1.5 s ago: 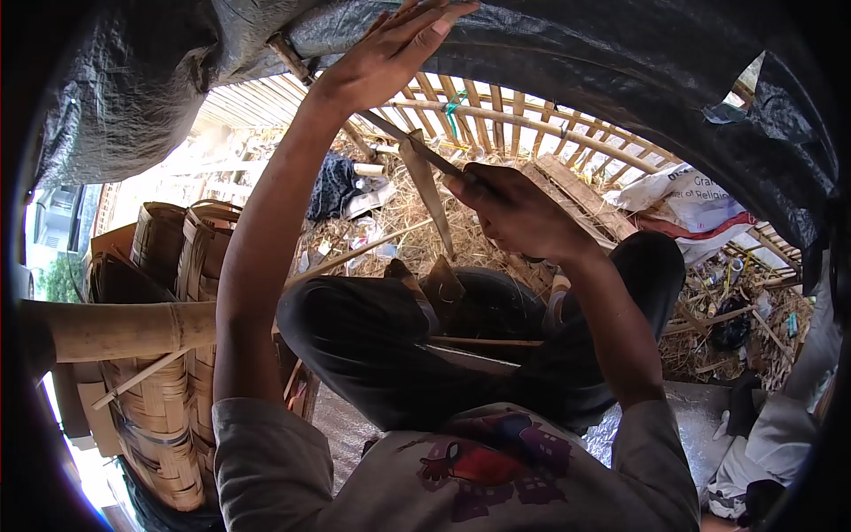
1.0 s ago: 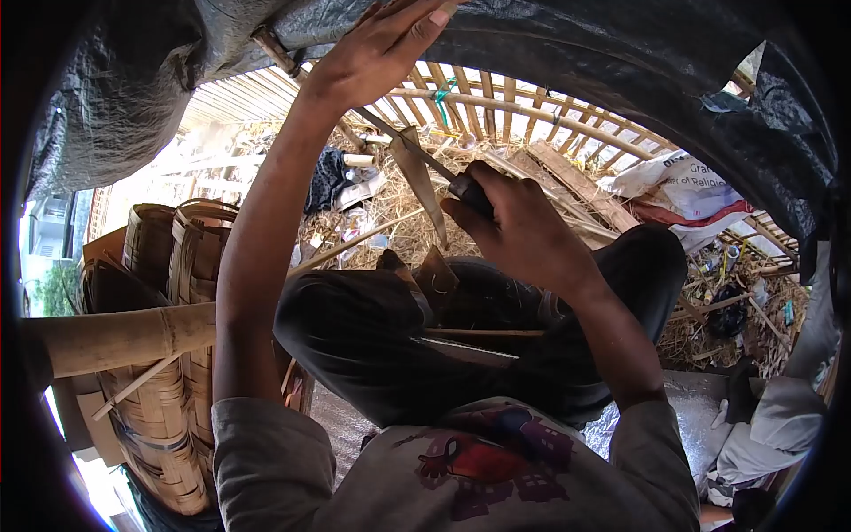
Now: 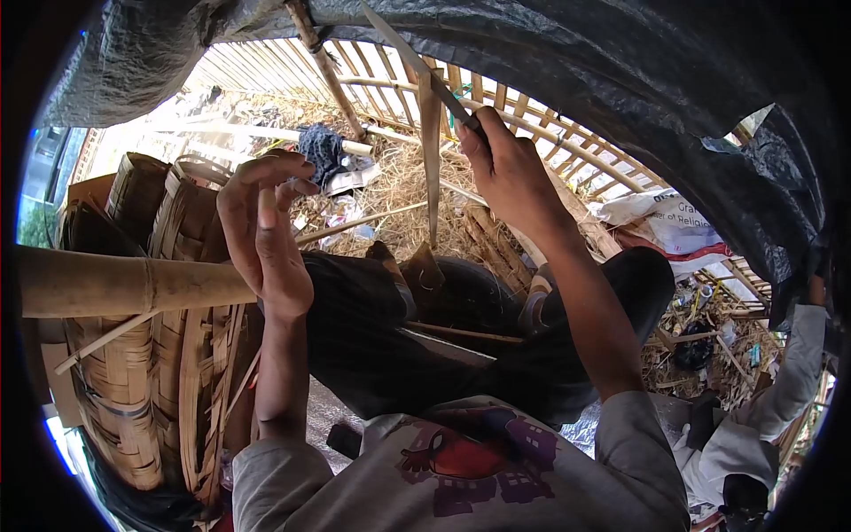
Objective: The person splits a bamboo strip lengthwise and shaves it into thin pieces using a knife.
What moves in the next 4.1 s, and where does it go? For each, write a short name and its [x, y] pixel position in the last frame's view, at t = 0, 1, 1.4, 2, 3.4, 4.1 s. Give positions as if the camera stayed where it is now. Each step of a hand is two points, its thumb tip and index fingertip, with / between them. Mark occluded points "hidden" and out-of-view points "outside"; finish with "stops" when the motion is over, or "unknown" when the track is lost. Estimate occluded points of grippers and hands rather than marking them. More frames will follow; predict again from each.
black-handled knife: [441, 90] [415, 83] [399, 50] [393, 94] [401, 85] [420, 95]
split bamboo strip: [431, 153] [403, 137] [382, 110] [383, 138] [394, 130] [404, 135]
left hand: [251, 220]/[254, 167] [191, 245]/[201, 214] [214, 235]/[227, 211] [217, 228]/[224, 207] [217, 235]/[224, 220] [215, 232]/[223, 213]
right hand: [462, 135]/[470, 135] [426, 119]/[435, 115] [398, 100]/[420, 92] [401, 124]/[415, 115] [391, 124]/[400, 138] [425, 143]/[439, 154]

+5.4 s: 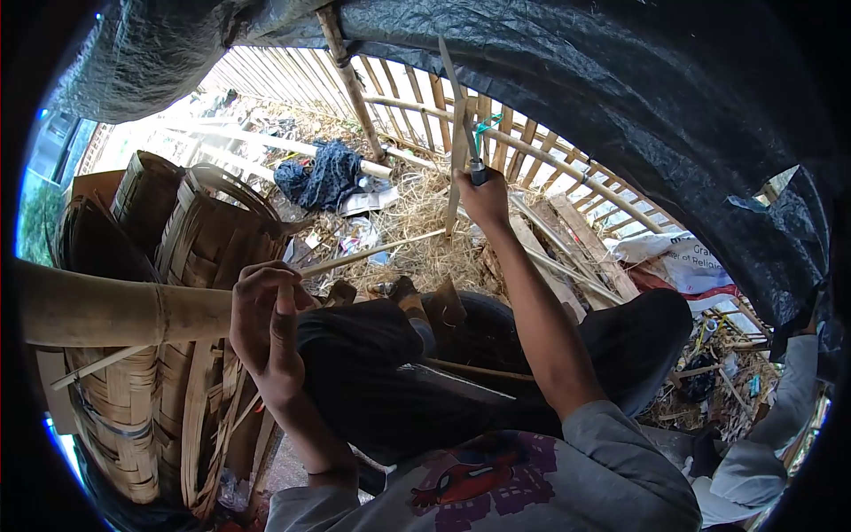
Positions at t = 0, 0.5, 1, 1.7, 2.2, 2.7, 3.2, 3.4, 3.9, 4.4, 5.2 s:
black-handled knife: [469, 137] [462, 157] [440, 160] [464, 210] [477, 213] [494, 228] [483, 219] [481, 220] [474, 223] [468, 225] [464, 236]
split bamboo strip: [457, 162] [451, 160] [439, 172] [457, 212] [476, 199] [488, 220] [478, 216] [480, 209] [476, 220] [475, 205] [474, 224]
left hand: [284, 297]/[284, 273] [309, 288]/[312, 266] [335, 259]/[333, 241] [444, 181]/[432, 178] [478, 170]/[457, 166] [492, 180]/[479, 176] [484, 172]/[475, 169] [482, 172]/[470, 167] [468, 187]/[456, 180] [477, 175]/[480, 161] [481, 198]/[471, 182]
right hand: [455, 171]/[462, 181] [446, 189]/[457, 208] [445, 202]/[457, 220] [462, 246]/[483, 261] [466, 240]/[470, 251] [494, 240]/[490, 249] [482, 227]/[483, 240] [470, 241]/[476, 262] [456, 250]/[470, 262] [446, 251]/[456, 265] [442, 261]/[450, 268]

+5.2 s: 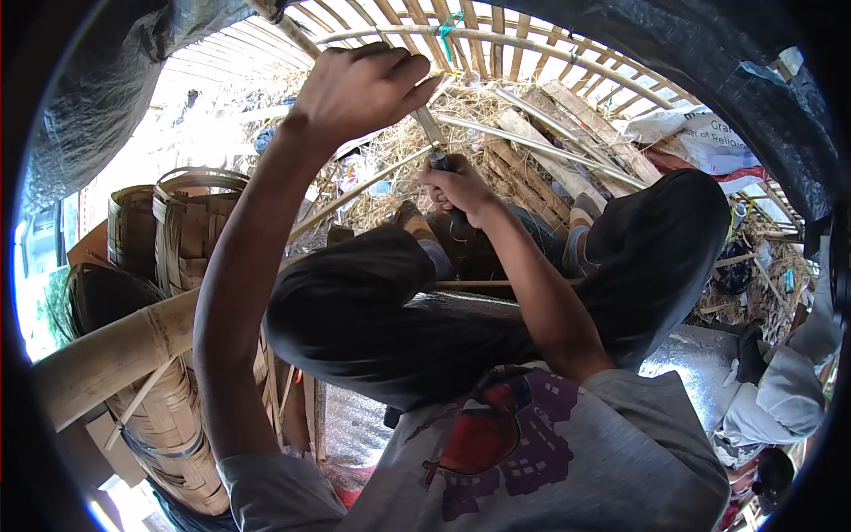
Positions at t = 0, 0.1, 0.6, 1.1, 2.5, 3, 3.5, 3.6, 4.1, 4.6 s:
black-handled knife: [433, 141] [439, 132] [433, 99] [422, 83] [443, 95] [411, 59] [420, 77] [422, 81] [434, 95] [456, 82]
split bamboo strip: [427, 122] [432, 111] [441, 74] [452, 62] [424, 83] [400, 77] [407, 95] [409, 99] [409, 79] [440, 93]
left hand: [428, 90]/[407, 75] [455, 55]/[425, 54] [468, 7]/[429, 16] outside [433, 15]/[423, 13] outside unknown
right hand: [416, 175]/[427, 181] [423, 167]/[433, 171] [407, 123]/[423, 142] [395, 86]/[395, 107] [437, 99]/[450, 134] [431, 83]/[454, 78] unknown

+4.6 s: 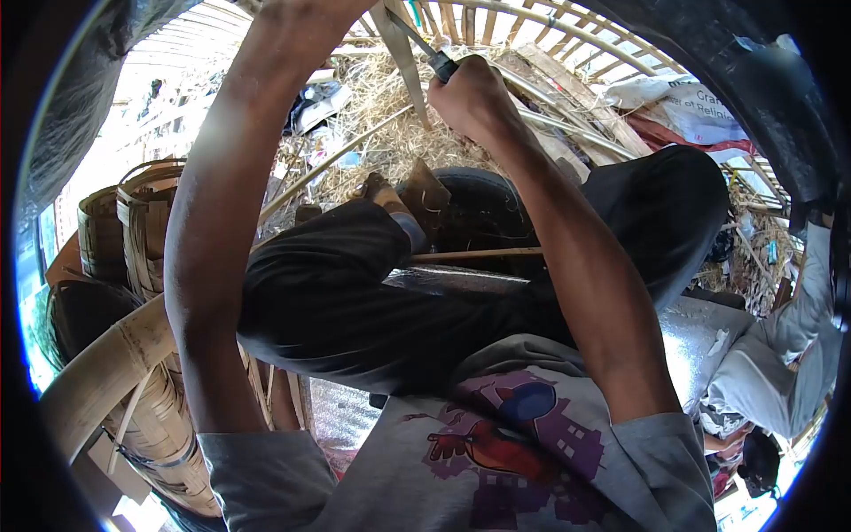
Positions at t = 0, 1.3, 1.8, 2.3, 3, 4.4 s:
black-handled knife: [422, 44] [398, 81] [386, 64] [394, 61] [403, 41] [380, 23]
split bamboo strip: [402, 56] [383, 50] [364, 45] [362, 84] [376, 38] [360, 22]
left hand: outside outside outside [368, 5]/[323, 1] outside [122, 278]/[109, 261]
right hand: [436, 90]/[450, 99] [376, 123]/[387, 137] [391, 103]/[420, 100] [419, 101]/[453, 91] [406, 87]/[431, 89] [379, 60]/[403, 55]

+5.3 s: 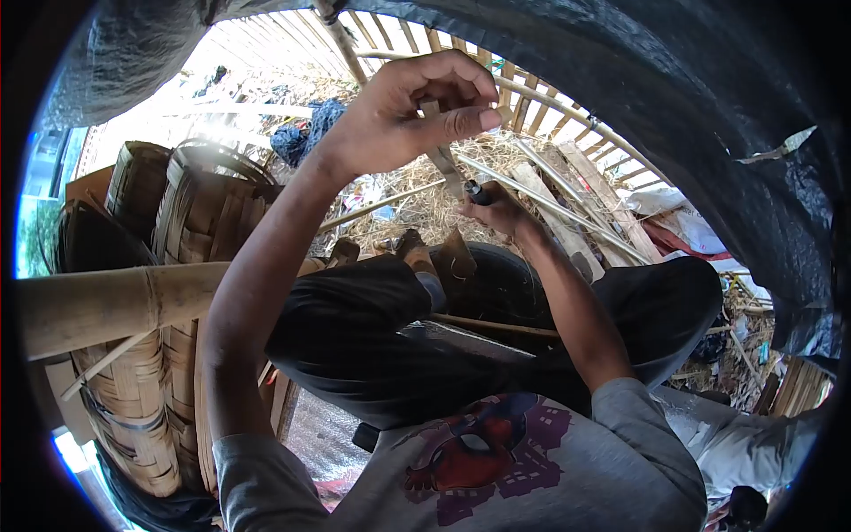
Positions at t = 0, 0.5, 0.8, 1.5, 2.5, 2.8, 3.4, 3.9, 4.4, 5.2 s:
black-handled knife: [461, 177] [475, 160] [486, 158] [503, 162] [507, 165] [501, 170] [508, 166] [514, 169] [511, 166] [480, 154]
split bamboo strip: [444, 157] [498, 135] [511, 120] [515, 139] [538, 139] [543, 149] [519, 134] [511, 174] [523, 167] [518, 142]
left hand: [477, 122]/[490, 100] [485, 29]/[484, 95] outside/[504, 65] [542, 76]/[545, 83] [566, 98]/[564, 95] [581, 105]/[579, 100] [552, 72]/[521, 88] [562, 84]/[529, 98] [562, 75]/[541, 83] [546, 68]/[541, 64]
right hand: [456, 209]/[479, 217] [477, 197]/[497, 205] [481, 179]/[484, 192] [490, 188]/[495, 204] [487, 174]/[486, 198] [483, 161]/[473, 177] [479, 183]/[493, 198] [501, 190]/[503, 203] [503, 194]/[503, 203] [459, 172]/[456, 185]

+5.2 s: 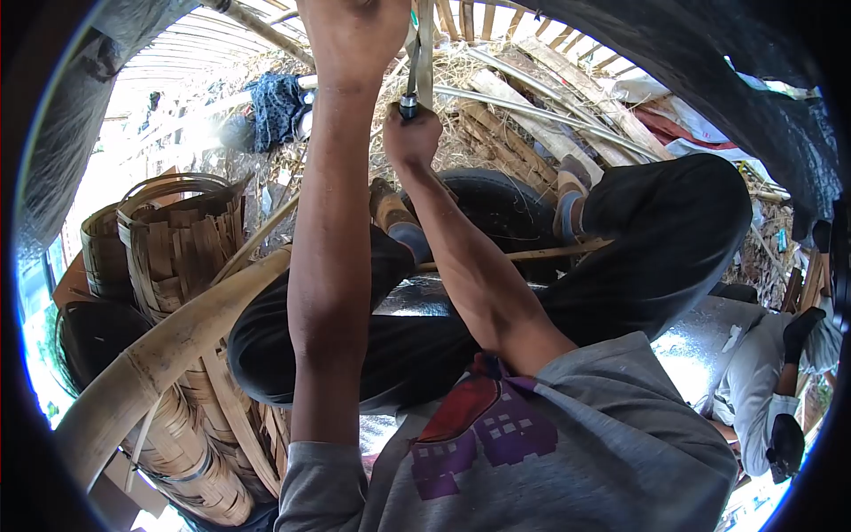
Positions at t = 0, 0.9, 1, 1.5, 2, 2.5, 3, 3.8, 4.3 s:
black-handled knife: [412, 80] [489, 127] [510, 148] [443, 93] [431, 94] [418, 92] [417, 91] [430, 102] [415, 113]
split bamboo strip: [424, 56] [487, 24] [558, 18] outside [423, 52] [377, 38] [362, 75] [387, 91] [377, 45]
left hand: outside outside/[490, 15] [556, 23]/[542, 23] outside outside outside outside outside outside
right hand: [393, 108]/[395, 124] [468, 141]/[484, 164] [482, 151]/[493, 163] [425, 131]/[444, 140] [421, 117]/[424, 130] [403, 122]/[420, 140] [420, 122]/[444, 118] [435, 135]/[452, 148] [401, 157]/[417, 165]

